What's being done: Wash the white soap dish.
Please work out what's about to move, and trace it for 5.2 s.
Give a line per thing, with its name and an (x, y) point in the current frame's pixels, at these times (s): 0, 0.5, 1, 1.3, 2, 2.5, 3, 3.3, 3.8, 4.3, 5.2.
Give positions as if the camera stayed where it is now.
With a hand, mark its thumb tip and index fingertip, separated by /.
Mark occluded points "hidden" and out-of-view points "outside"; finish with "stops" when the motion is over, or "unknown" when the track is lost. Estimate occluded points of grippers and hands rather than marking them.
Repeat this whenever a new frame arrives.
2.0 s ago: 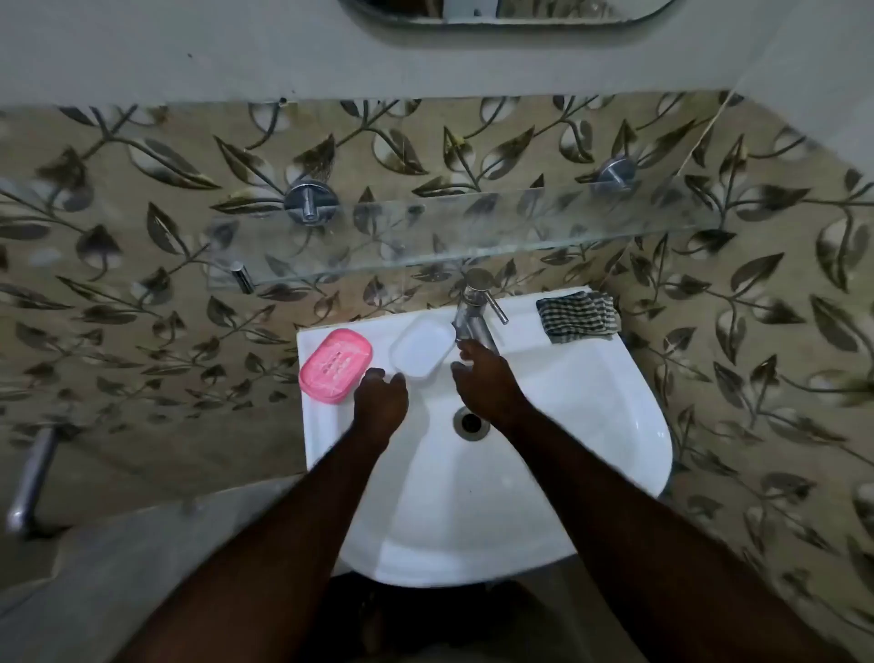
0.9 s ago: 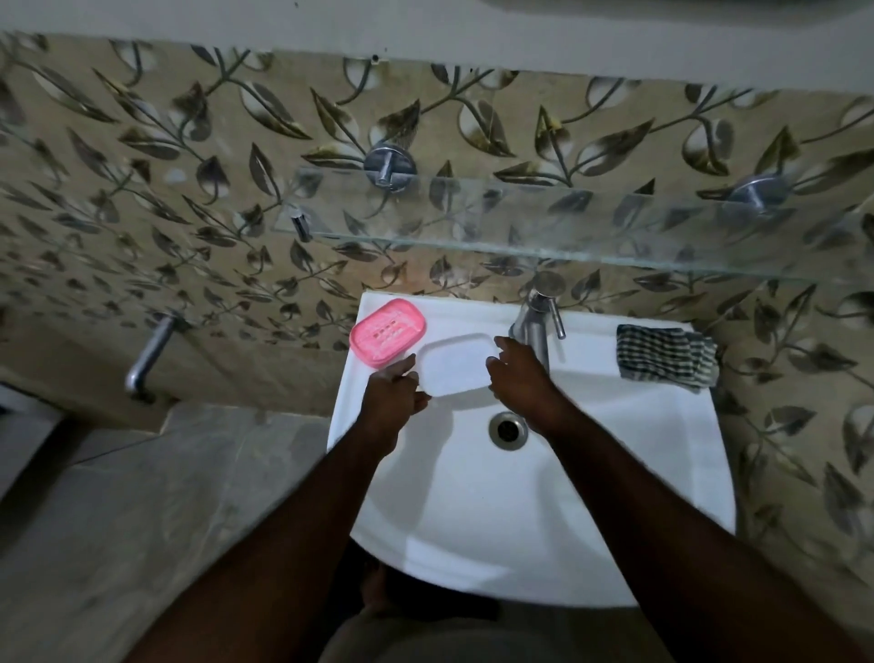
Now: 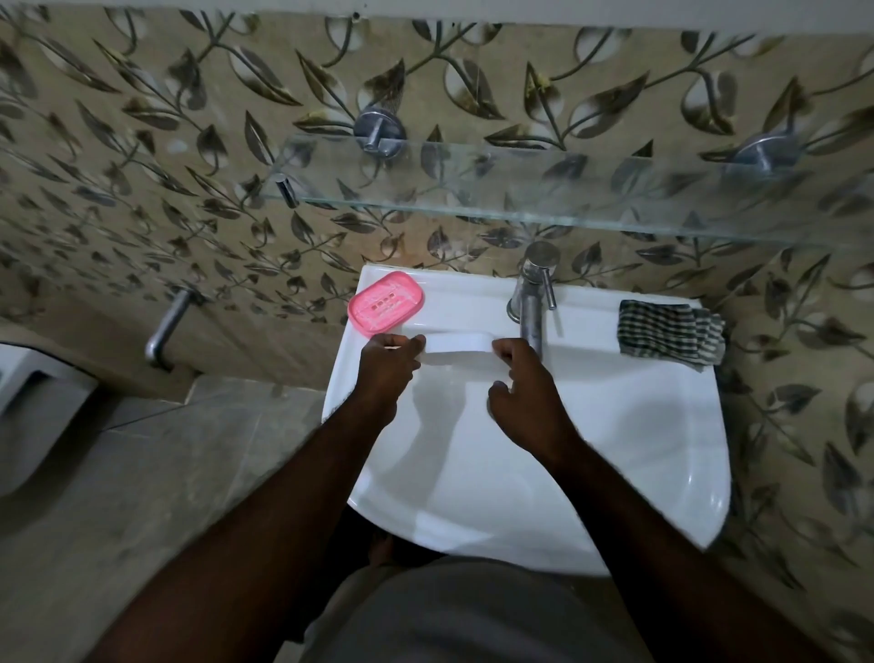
white soap dish: (457, 344) (458, 356) (460, 359) (470, 370) (492, 353) (488, 344) (476, 360) (460, 370) (448, 347) (428, 329) (435, 280)
checkered cloth: (671, 334) (671, 334) (671, 334) (671, 334) (673, 331) (574, 385) (533, 398) (495, 383) (478, 357) (454, 333) (442, 321)
left hand: (421, 337)/(409, 343) (419, 350)/(423, 342) (419, 349)/(423, 349) (474, 330)/(489, 346) (490, 310)/(522, 330) (489, 304)/(509, 321) (472, 314)/(506, 329) (462, 312)/(508, 326) (459, 290)/(501, 308) (440, 279)/(485, 299) (427, 250)/(472, 281)
right hand: (502, 388)/(493, 349) (475, 373)/(491, 349) (465, 365)/(495, 329) (479, 348)/(508, 324) (642, 354)/(647, 334) (604, 349)/(597, 346) (522, 369)/(512, 367) (482, 347)/(473, 348) (463, 325)/(452, 329) (441, 300)/(431, 298) (426, 291)/(419, 295)

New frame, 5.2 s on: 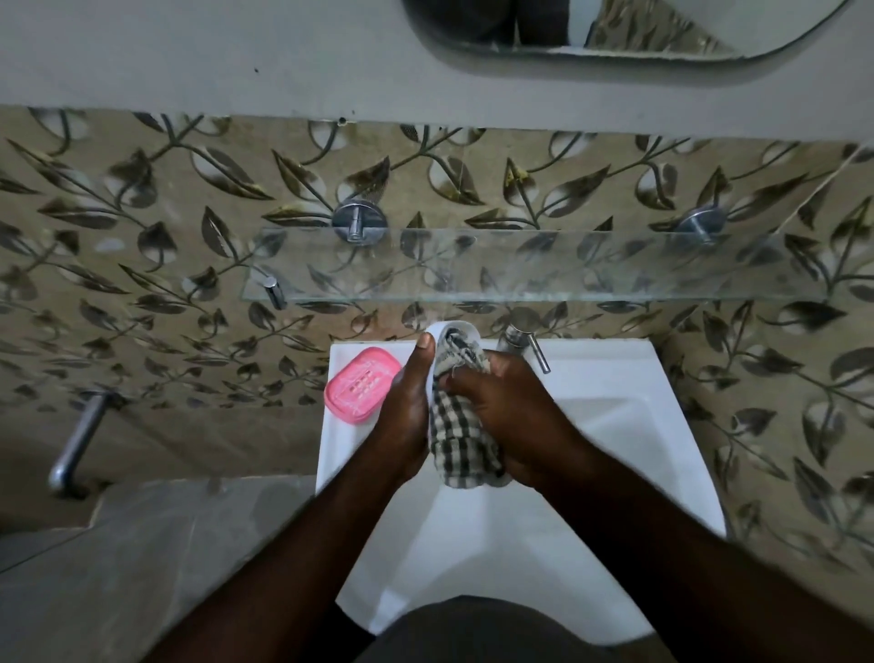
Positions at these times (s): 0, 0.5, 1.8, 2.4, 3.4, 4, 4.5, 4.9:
white soap dish: (444, 366) (450, 392) (445, 413) (439, 381) (449, 395) (455, 408) (455, 377) (449, 373)
checkered cloth: (462, 410) (455, 455) (453, 384) (477, 386) (474, 401) (467, 393) (475, 436) (454, 425)
left hand: (435, 339)/(473, 359) (436, 348)/(455, 356) (433, 354)/(460, 369) (430, 335)/(481, 347) (439, 344)/(484, 361) (447, 346)/(478, 365) (445, 338)/(465, 355) (432, 323)/(450, 339)
right hand: (445, 382)/(435, 386) (459, 456)/(445, 446) (458, 393)/(448, 360) (462, 377)/(455, 356) (466, 369)/(456, 367) (490, 374)/(460, 367) (452, 405)/(451, 417) (463, 441)/(441, 423)

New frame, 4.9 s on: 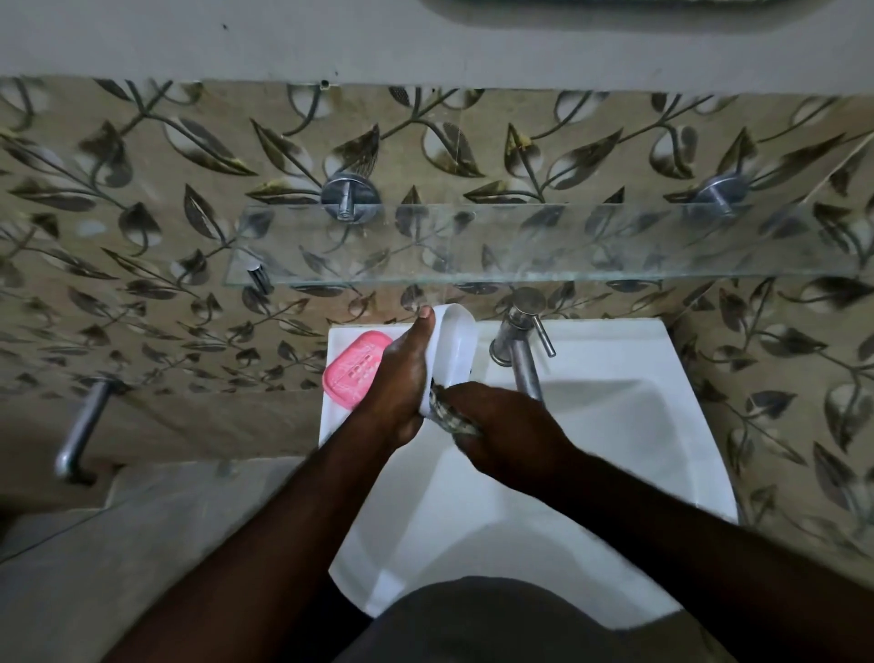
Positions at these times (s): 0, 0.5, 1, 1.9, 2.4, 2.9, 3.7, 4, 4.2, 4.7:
white soap dish: (448, 358) (448, 367) (458, 404) (452, 376) (441, 377) (447, 391) (446, 390) (436, 365) (443, 377) (445, 372)
checkered cloth: (452, 414) (456, 415) (463, 379) (481, 368) (500, 364) (504, 342) (480, 348) (515, 352) (484, 373) (449, 383)
left hand: (430, 306)/(450, 322) (433, 318)/(453, 338) (448, 339)/(485, 364) (450, 321)/(483, 337) (436, 329)/(457, 344) (445, 333)/(463, 354) (454, 332)/(469, 348) (414, 324)/(445, 328) (437, 332)/(472, 338) (428, 328)/(465, 347)
right hand: (463, 429)/(440, 410) (479, 424)/(439, 406) (484, 359)/(471, 353) (479, 338)/(467, 337) (497, 342)/(493, 332) (519, 342)/(504, 304) (493, 339)/(463, 316) (519, 337)/(504, 325) (490, 360)/(482, 358) (482, 382)/(452, 373)

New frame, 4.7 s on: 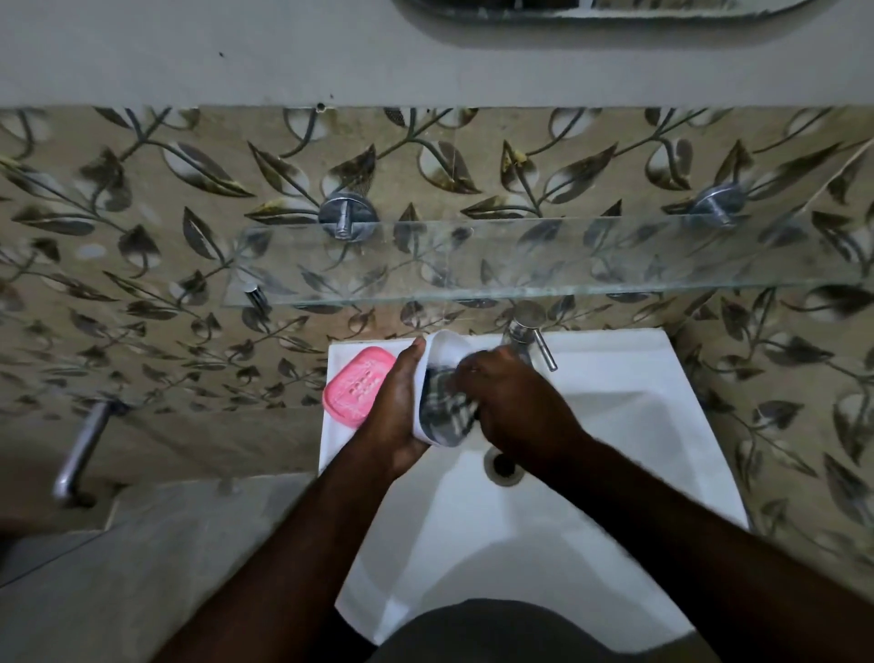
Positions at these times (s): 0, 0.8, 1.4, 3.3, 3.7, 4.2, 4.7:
white soap dish: (445, 388) (455, 403) (451, 406) (455, 386) (449, 383) (449, 387) (443, 376)
checkered cloth: (449, 401) (499, 404) (510, 400) (421, 402) (448, 383) (461, 366) (477, 374)
left hand: (428, 344)/(465, 362) (467, 355)/(482, 369) (470, 398)/(460, 346) (444, 414)/(447, 379) (464, 401)/(470, 391) (468, 400)/(473, 367) (470, 397)/(452, 322)
right hand: (483, 399)/(452, 389) (495, 357)/(470, 366) (489, 380)/(490, 371) (459, 423)/(414, 397) (484, 414)/(441, 371) (497, 387)/(458, 340) (487, 378)/(454, 324)

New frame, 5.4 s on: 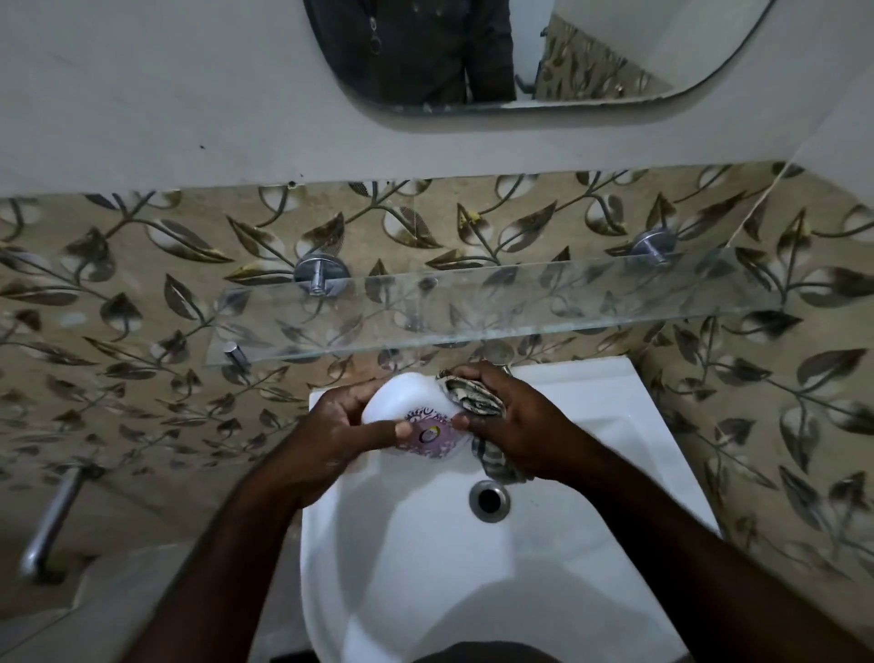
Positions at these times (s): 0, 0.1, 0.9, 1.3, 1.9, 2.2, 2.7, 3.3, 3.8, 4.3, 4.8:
white soap dish: (414, 416) (417, 424) (426, 399) (421, 409) (411, 415) (415, 394) (424, 432) (410, 409) (412, 420) (404, 413) (411, 419)
checkered cloth: (482, 414) (476, 414) (400, 421) (405, 422) (432, 405) (472, 425) (459, 418) (396, 424) (418, 399) (477, 463) (412, 434)
left hand: (416, 434)/(423, 394) (432, 457)/(430, 426) (422, 431)/(434, 418) (428, 441)/(426, 438) (425, 440)/(412, 442) (431, 425)/(419, 395) (442, 450)/(442, 434) (425, 426)/(436, 418) (430, 432)/(430, 434) (417, 426)/(413, 374) (438, 444)/(450, 417)
right hand: (454, 419)/(448, 377) (454, 424)/(440, 383) (440, 436)/(401, 394) (443, 438)/(403, 398) (455, 419)/(417, 371) (451, 396)/(444, 366) (461, 423)/(431, 380) (432, 433)/(390, 404) (452, 417)/(405, 363) (449, 427)/(434, 403) (445, 443)/(411, 413)

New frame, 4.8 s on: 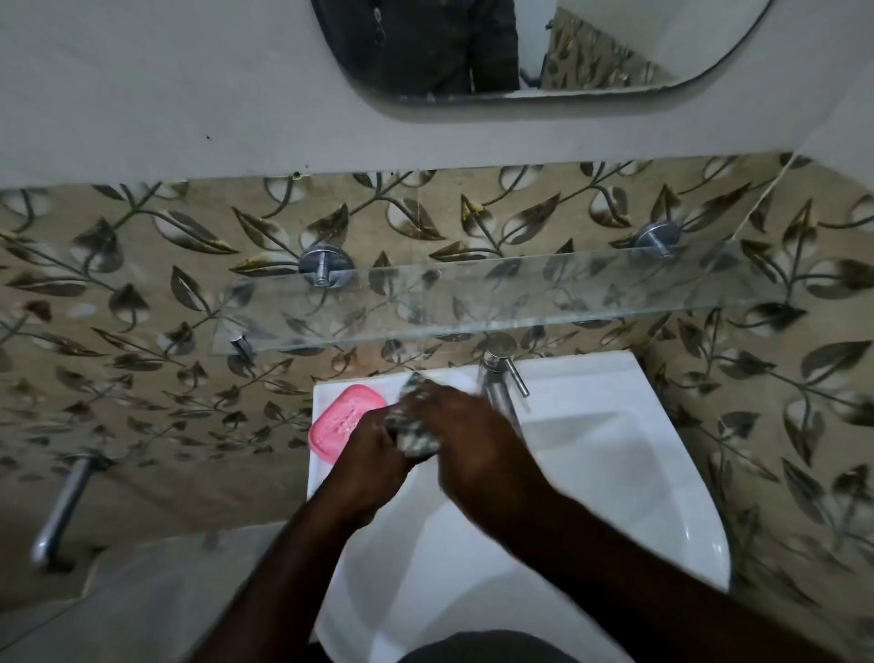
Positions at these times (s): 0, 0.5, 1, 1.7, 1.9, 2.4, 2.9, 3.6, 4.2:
white soap dish: (414, 410) (421, 416) (420, 417) (412, 443) (403, 435) (378, 406) (368, 415) (367, 407) (399, 410)
checkered cloth: (414, 424) (444, 381) (476, 421) (449, 399) (414, 417) (406, 419) (398, 440) (397, 454) (456, 435)
left hand: (440, 434)/(452, 407) (433, 438)/(436, 409) (415, 433)/(420, 401) (406, 443)/(440, 412) (374, 387)/(430, 393) (331, 363)/(406, 361) (319, 368)/(390, 365) (310, 357)/(389, 349) (383, 350)/(415, 347)
right hand: (447, 433)/(413, 403) (477, 404)/(437, 349) (467, 394)/(450, 357) (438, 396)/(432, 364) (417, 437)/(409, 398) (430, 442)/(404, 409) (424, 452)/(382, 422) (419, 457)/(389, 413) (455, 398)/(439, 376)

